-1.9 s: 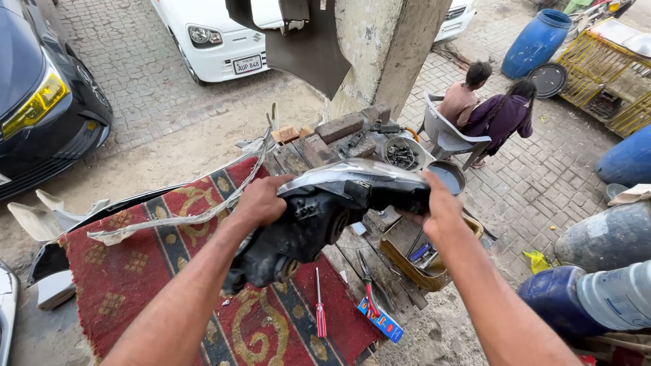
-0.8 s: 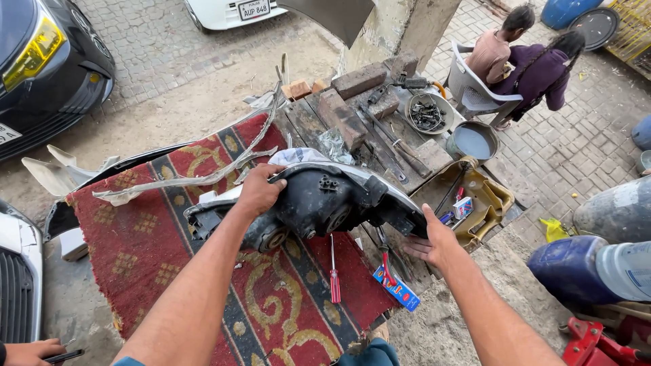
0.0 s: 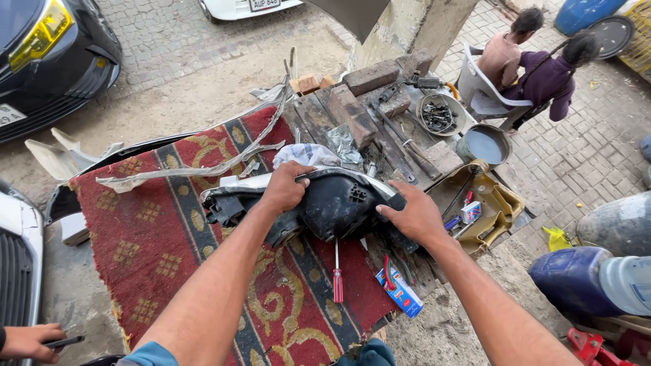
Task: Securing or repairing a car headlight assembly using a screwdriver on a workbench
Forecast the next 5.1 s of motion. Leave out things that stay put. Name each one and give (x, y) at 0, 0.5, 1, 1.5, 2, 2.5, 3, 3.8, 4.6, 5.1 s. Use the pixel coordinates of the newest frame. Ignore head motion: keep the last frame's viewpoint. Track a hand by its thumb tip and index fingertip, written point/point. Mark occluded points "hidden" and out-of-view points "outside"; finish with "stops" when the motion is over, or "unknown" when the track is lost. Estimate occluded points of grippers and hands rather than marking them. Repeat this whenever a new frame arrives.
black car headlight assembly: (328, 205) (315, 204) (313, 202) (304, 204) (302, 200) (308, 201) (307, 214) (318, 215) (312, 211) (314, 211)
left hand: (308, 179)/(314, 167) (287, 186)/(291, 174) (253, 188)/(264, 176) (213, 161)/(229, 169) (243, 197)/(243, 181) (239, 189)/(237, 176) (238, 194)/(237, 181) (237, 189)/(238, 177) stops
right hand: (380, 203)/(390, 178) (384, 212)/(392, 187) (379, 217)/(388, 192) (382, 216)/(390, 194) (381, 215)/(391, 195) (382, 216)/(390, 194) (378, 252)/(396, 233) (382, 184)/(376, 187) (363, 186)/(362, 190) (365, 166)/(363, 163)

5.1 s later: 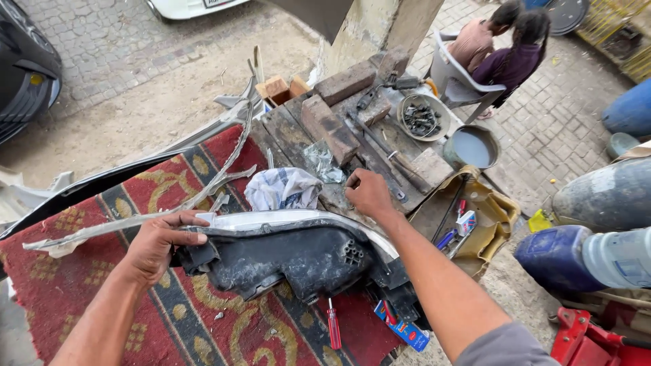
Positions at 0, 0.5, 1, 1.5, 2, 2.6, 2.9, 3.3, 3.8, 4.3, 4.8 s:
black car headlight assembly: (297, 252) (296, 258) (292, 266) (297, 268) (290, 270) (295, 265) (294, 262) (298, 261) (295, 263) (294, 266) (291, 268)
left hand: (203, 238)/(203, 224) (201, 247)/(201, 231) (191, 230)/(195, 225) (180, 215)/(202, 230) (171, 214)/(197, 229) (178, 208)/(199, 228) (181, 212)/(202, 227) (188, 209)/(201, 227) (184, 215)/(200, 232) (181, 212)/(199, 231) (182, 218)/(198, 237)
right hand: (349, 189)/(347, 186) (320, 201)/(319, 197) (281, 256)/(279, 247) (223, 267)/(221, 261) (192, 256)/(191, 255) (191, 254)/(193, 256) (189, 252)/(192, 255) (188, 250)/(195, 256) (192, 249)/(198, 256) (187, 257)/(197, 261) (184, 256)/(195, 263)

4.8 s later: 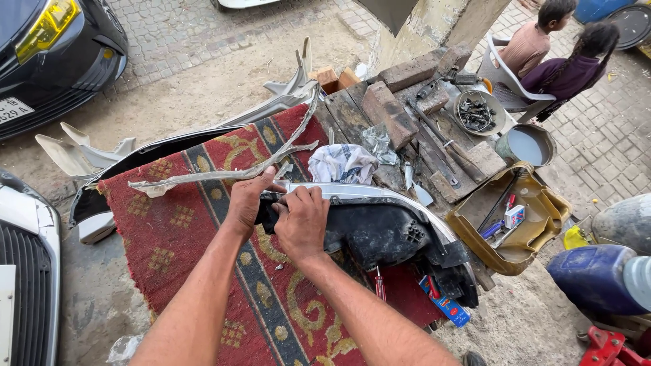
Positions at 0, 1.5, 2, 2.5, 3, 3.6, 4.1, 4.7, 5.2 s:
black car headlight assembly: (363, 226) (366, 228) (366, 236) stops
red-handled screwdriver: (379, 281) (390, 299) (330, 325) (287, 271) (286, 277) (285, 260) (282, 256) (276, 278) (283, 261)
left hand: (278, 170)/(286, 189) (282, 191)/(279, 192) (279, 199)/(276, 198) (279, 202)/(276, 199) (277, 202)/(274, 200) (279, 201)/(276, 200) (279, 202)/(275, 200) (248, 183)/(275, 200) (251, 185)/(276, 201)
right hand: (273, 203)/(282, 211) (403, 321)/(399, 307) (331, 344)/(326, 334) (278, 277)/(281, 272) (278, 283)/(280, 276) (283, 263)/(281, 283) (282, 262)/(284, 276) (286, 259)/(265, 277) (282, 262)/(289, 275)

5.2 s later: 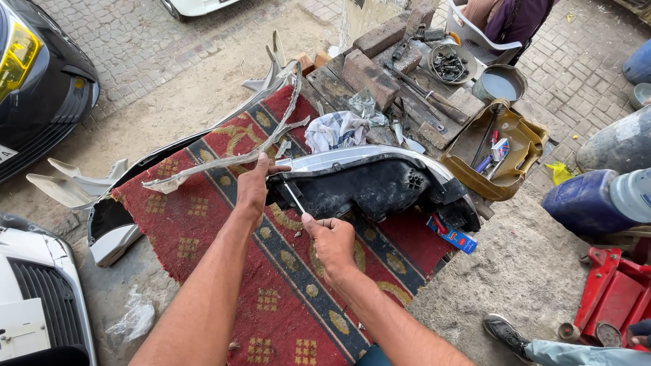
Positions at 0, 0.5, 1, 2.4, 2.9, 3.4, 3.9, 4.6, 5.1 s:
left hand: (262, 155)/(287, 167) (284, 181)/(285, 164) (285, 172)/(287, 161) (269, 153)/(284, 163) (269, 153)/(284, 163) (264, 154)/(280, 164) stops
right hand: (304, 217)/(312, 228) (295, 217)/(295, 233) (299, 213)/(302, 224) (307, 209)/(291, 228) (309, 209)/(293, 229) (309, 206)/(297, 230) (305, 208)/(299, 229) (307, 215)/(302, 227) (301, 221)/(301, 234)

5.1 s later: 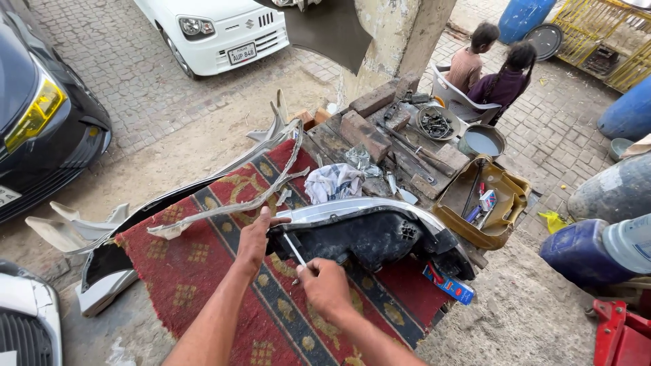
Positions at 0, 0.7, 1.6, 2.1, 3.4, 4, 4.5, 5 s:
red-handled screwdriver: (303, 263) (308, 271) (300, 274) (298, 280) (292, 285) (295, 285) (294, 284) (295, 280)
left hand: (267, 207)/(290, 220) (268, 210)/(283, 217) (265, 213)/(287, 223) (257, 216)/(287, 225) (263, 208)/(283, 219) stops
right hand: (299, 268)/(298, 281) (302, 278)/(304, 274) (292, 277)/(299, 280) (296, 280)/(300, 290) (293, 268)/(283, 288) (301, 269)/(286, 289) (300, 269)/(286, 290) (296, 269)/(294, 289)

